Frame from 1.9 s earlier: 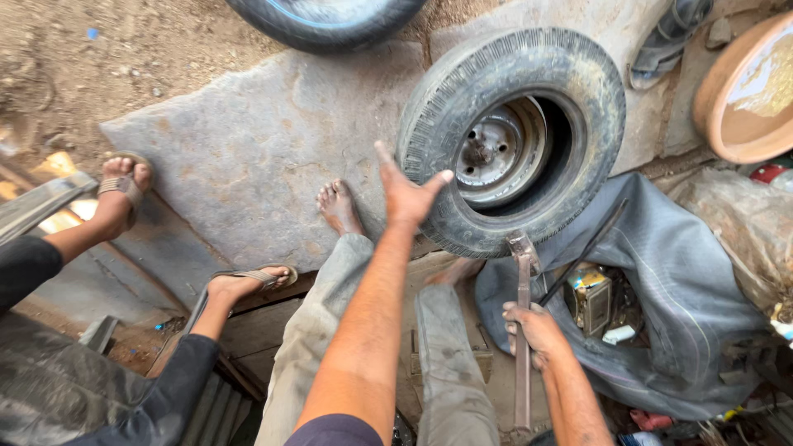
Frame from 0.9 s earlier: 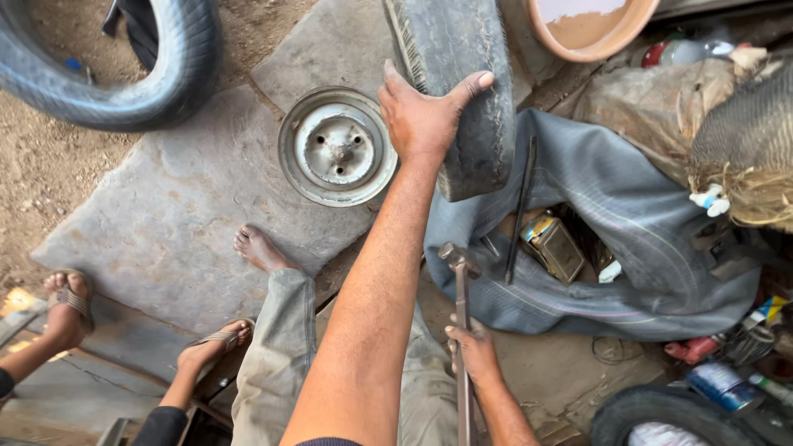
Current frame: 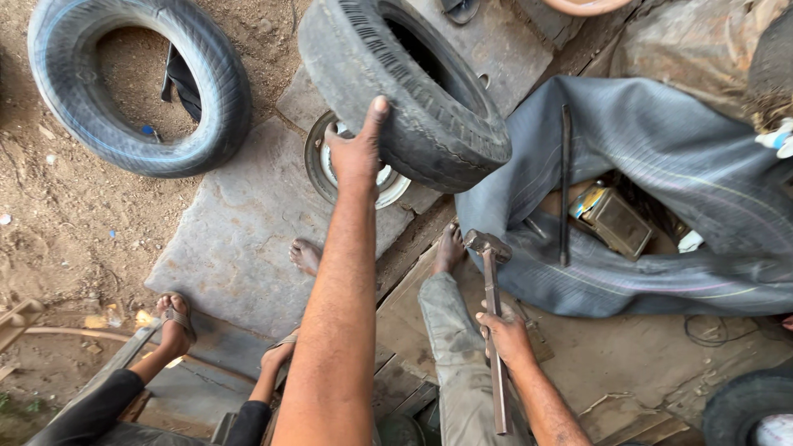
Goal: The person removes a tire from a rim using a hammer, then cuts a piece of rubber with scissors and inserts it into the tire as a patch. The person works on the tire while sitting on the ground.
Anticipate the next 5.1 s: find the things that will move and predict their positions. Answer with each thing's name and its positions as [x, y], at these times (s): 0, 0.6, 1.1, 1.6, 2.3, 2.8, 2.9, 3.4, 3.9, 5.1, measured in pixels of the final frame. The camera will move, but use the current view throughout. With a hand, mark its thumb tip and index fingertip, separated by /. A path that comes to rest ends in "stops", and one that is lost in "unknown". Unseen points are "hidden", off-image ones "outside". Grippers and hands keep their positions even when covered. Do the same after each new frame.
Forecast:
worn black tire: [404, 89] [364, 114] [369, 117] [368, 120] [359, 131] [360, 128] [360, 129] [371, 145] [367, 152] [368, 151]
metal-handled hammer: [494, 322] [471, 328] [453, 307] [429, 294] [432, 292] [436, 291] [432, 299] [413, 311] [415, 323] [419, 211]
left hand: [383, 105]/[331, 124] [354, 168]/[277, 166] [365, 188]/[289, 157] [336, 168]/[264, 176] [337, 186]/[261, 207] [337, 178]/[262, 197] [328, 173]/[248, 189] [322, 173]/[251, 153] [322, 181]/[253, 164] [334, 190]/[267, 163]
right hand: [480, 316]/[482, 304] [457, 321]/[460, 308] [437, 304]/[441, 290] [416, 292]/[419, 280] [418, 290]/[423, 276] [418, 285]/[422, 282] [417, 296]/[417, 283] [394, 294]/[392, 293] [397, 315]/[399, 313] [396, 230]/[399, 228]

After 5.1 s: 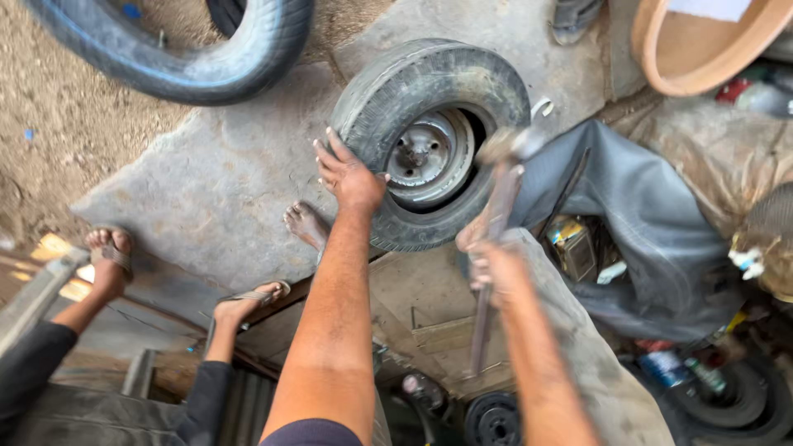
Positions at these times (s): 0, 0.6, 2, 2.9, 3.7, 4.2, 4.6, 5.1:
worn black tire: [430, 144] [422, 142] [450, 141] [429, 135] [436, 146] [430, 132] [416, 134] [415, 115]
metal wheel rim: [424, 154] [424, 154] [424, 154] [436, 143] [444, 165] [435, 142] stops
metal-handled hammer: [492, 235] [425, 257] [386, 255] [433, 294] [453, 309] [425, 295] [580, 341] [424, 226]
left hand: [387, 179]/[320, 133] [387, 173]/[322, 131] [389, 176]/[364, 141] [351, 171]/[298, 157] [386, 199]/[331, 198] [383, 120]/[321, 147] [370, 137]/[303, 159] [368, 139]/[293, 156]
right hand: [463, 248]/[467, 247] [413, 248]/[420, 249] [394, 241]/[394, 244] [424, 291]/[426, 301] [438, 302]/[442, 305] [411, 295]/[413, 292] [482, 244]/[482, 243] [410, 245]/[412, 250]

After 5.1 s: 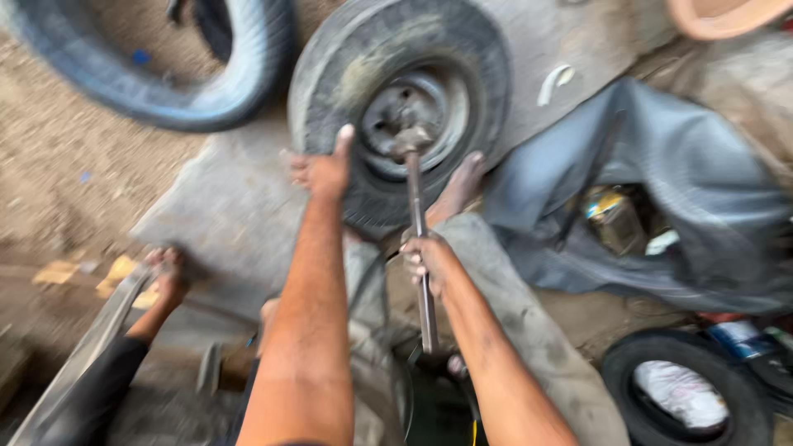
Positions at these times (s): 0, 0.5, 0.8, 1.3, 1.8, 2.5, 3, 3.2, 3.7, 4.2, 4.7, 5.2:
worn black tire: [400, 109] [395, 122] [403, 136] [403, 116] [394, 137] [392, 112] [395, 102] [400, 114] [401, 125] [416, 116] [385, 104] [444, 99]
metal wheel rim: [409, 115] [409, 115] [409, 115] [409, 115] [409, 115] [409, 115] [409, 115] [409, 115] [409, 115] [416, 128] [389, 110] [432, 112]
metal-handled hammer: [419, 229] [652, 143] [430, 251] [617, 185] [662, 325] [618, 265] [387, 237] [488, 232] [344, 292] [457, 238] [566, 95] [550, 73]
left hand: [351, 141]/[280, 170] [342, 148]/[279, 175] [347, 156]/[278, 173] [348, 146]/[282, 164] [341, 157]/[272, 168] [337, 147]/[271, 155] [341, 159]/[277, 162] [337, 164]/[273, 162] [333, 152]/[273, 162] [314, 142]/[294, 141] [307, 128]/[282, 125] [278, 105]/[284, 123]
right hand: [406, 251]/[407, 257] [449, 189]/[445, 204] [419, 256]/[419, 264] [400, 255]/[403, 256] [465, 240]/[471, 244] [479, 245]/[480, 248] [368, 265]/[370, 265] [458, 251]/[458, 247] [354, 251]/[360, 256] [425, 262]/[428, 265] [553, 113]/[569, 110] [478, 130]/[534, 98]

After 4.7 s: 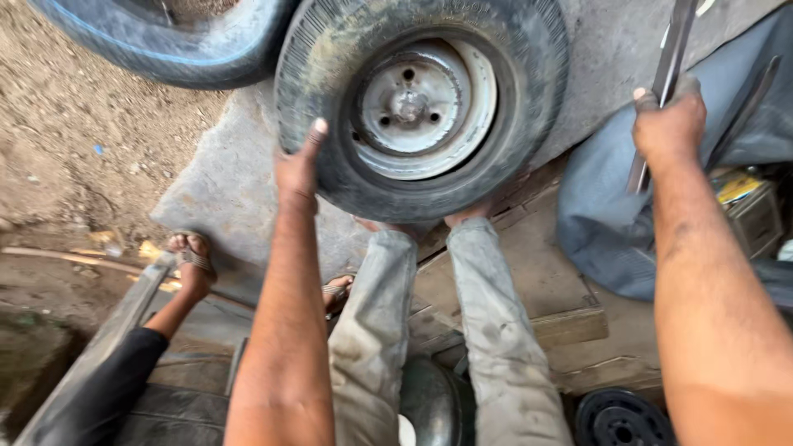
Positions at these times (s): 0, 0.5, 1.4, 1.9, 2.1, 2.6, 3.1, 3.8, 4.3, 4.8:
worn black tire: [421, 97] [493, 89] [453, 166] stops
metal wheel rim: [419, 107] [476, 107] [469, 167] stops
metal-handled hammer: [665, 81] [645, 50] stops
inner tube with blue stripe: [161, 15] [161, 15] [208, 74] [431, 205] [467, 166] [502, 319] [463, 326] outside outside outside
left hand: [323, 128]/[300, 124] [294, 102]/[306, 121] [279, 218]/[280, 199] [332, 249]/[280, 233] [316, 129]/[283, 107] [271, 248]/[250, 211] [424, 289]/[448, 269] outside/[445, 358] [404, 385]/[470, 346] [391, 381]/[498, 325]
right hand: [640, 104]/[664, 99] [536, 127]/[615, 85] [562, 131]/[565, 115] [532, 260]/[560, 237] [547, 213]/[561, 190] [586, 320]/[623, 276] [534, 361]/[558, 340] outside/[474, 406] outside/[529, 380] [574, 441]/[524, 359]

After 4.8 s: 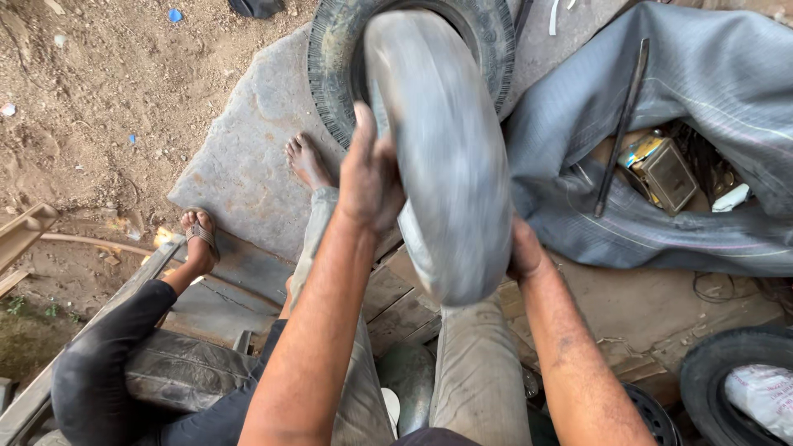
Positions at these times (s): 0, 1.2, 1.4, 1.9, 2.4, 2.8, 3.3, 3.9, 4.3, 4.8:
inner tube with blue stripe: [440, 159] [444, 122] [437, 121] [471, 124] [463, 132] [415, 121] [456, 134] [415, 151] [411, 226] [393, 160]
left hand: [355, 107]/[434, 109] [393, 146]/[419, 134] [420, 141]/[419, 98] [391, 142]/[420, 139] [411, 145]/[422, 157] [360, 129]/[389, 149] [424, 175]/[411, 167] [301, 142]/[301, 160] [314, 206]/[302, 196] [290, 101]/[223, 87]
right hand: [497, 196]/[467, 181] [507, 178]/[466, 146] [461, 229]/[462, 181] [513, 152]/[494, 136] [555, 140]/[498, 126] [521, 157]/[468, 141] [588, 165]/[543, 140] [511, 154]/[508, 165] [509, 225]/[506, 224] [495, 152]/[525, 154]

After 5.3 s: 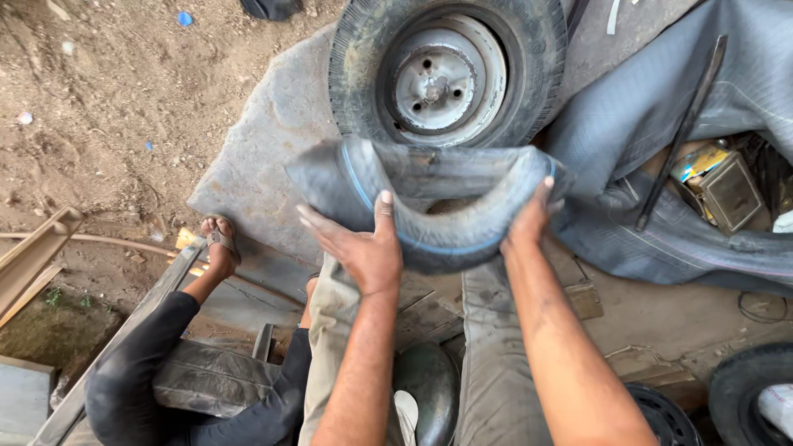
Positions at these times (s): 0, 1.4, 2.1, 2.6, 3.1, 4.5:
inner tube with blue stripe: [428, 204] [424, 140] [425, 142] [420, 134] [421, 151] [410, 145]
left hand: [381, 191]/[298, 209] [313, 117]/[321, 140] [315, 121]/[317, 151] [311, 110]/[315, 143] [305, 118]/[309, 141] [302, 105]/[324, 125]
right hand: [552, 181]/[556, 195] [533, 140]/[551, 167] [530, 141]/[546, 176] [538, 127]/[552, 162] [525, 144]/[539, 179] [530, 139]/[552, 167]

